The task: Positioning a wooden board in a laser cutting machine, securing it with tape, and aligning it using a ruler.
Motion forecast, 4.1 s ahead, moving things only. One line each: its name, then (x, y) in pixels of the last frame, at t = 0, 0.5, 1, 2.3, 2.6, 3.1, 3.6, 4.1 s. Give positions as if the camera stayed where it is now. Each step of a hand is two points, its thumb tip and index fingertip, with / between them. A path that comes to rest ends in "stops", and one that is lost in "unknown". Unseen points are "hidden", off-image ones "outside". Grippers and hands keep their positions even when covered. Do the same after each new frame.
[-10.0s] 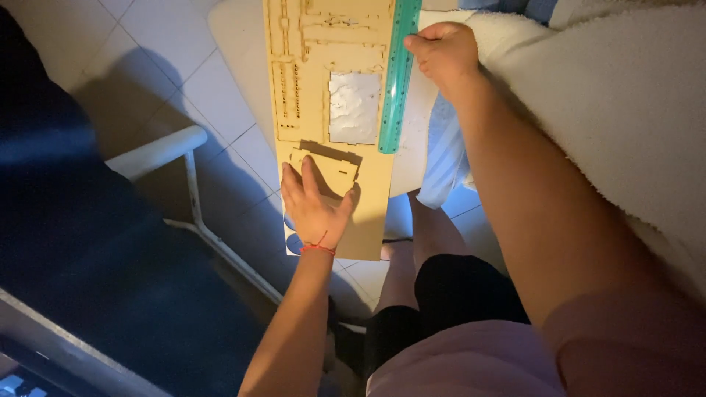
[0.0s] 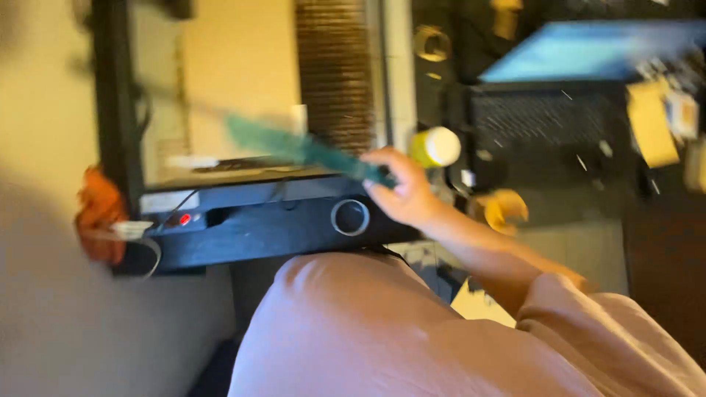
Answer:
green transparent ruler: (312, 152) (417, 338) outside (574, 337) (558, 349) (543, 356) (538, 353) (554, 346)
small notched wooden piece: hidden (542, 354) (542, 354) (527, 341) (512, 356) (502, 358) (495, 356) (495, 356)
right hand: (364, 177)/(363, 155) (426, 379)/(441, 362) outside (579, 352)/(589, 341) (566, 363)/(573, 347) (558, 368)/(558, 357) (551, 370)/(557, 355) (565, 362)/(573, 350)

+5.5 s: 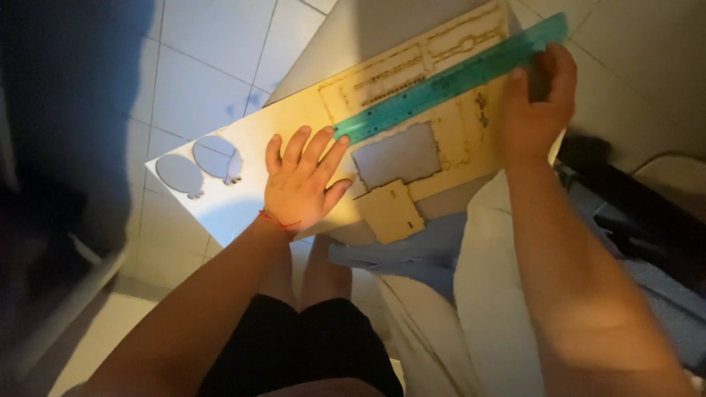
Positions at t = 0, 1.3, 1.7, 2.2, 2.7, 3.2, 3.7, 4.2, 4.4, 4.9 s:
green transparent ruler: (452, 81) (458, 87) (459, 86) (457, 85) (459, 84) (446, 93) hidden hidden outside outside
left hand: (352, 178)/(345, 139) (360, 186)/(349, 144) (362, 184)/(348, 144) (362, 185)/(349, 142) (365, 184)/(350, 142) (329, 199)/(339, 154) outside outside outside outside
right hand: (526, 72)/(556, 43) (514, 72)/(543, 47) stops

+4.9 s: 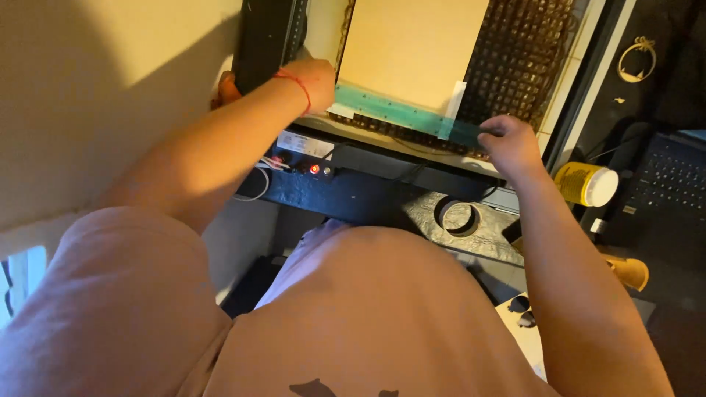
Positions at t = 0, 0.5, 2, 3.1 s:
green transparent ruler: (406, 116) (402, 117) (405, 120) (573, 128)
left hand: (317, 92)/(320, 96) (313, 96)/(319, 102) (326, 92)/(319, 100) (409, 107)/(395, 123)
right hand: (482, 134)/(481, 128) (473, 135)/(469, 128) (474, 133)/(485, 126) (598, 126)/(575, 112)

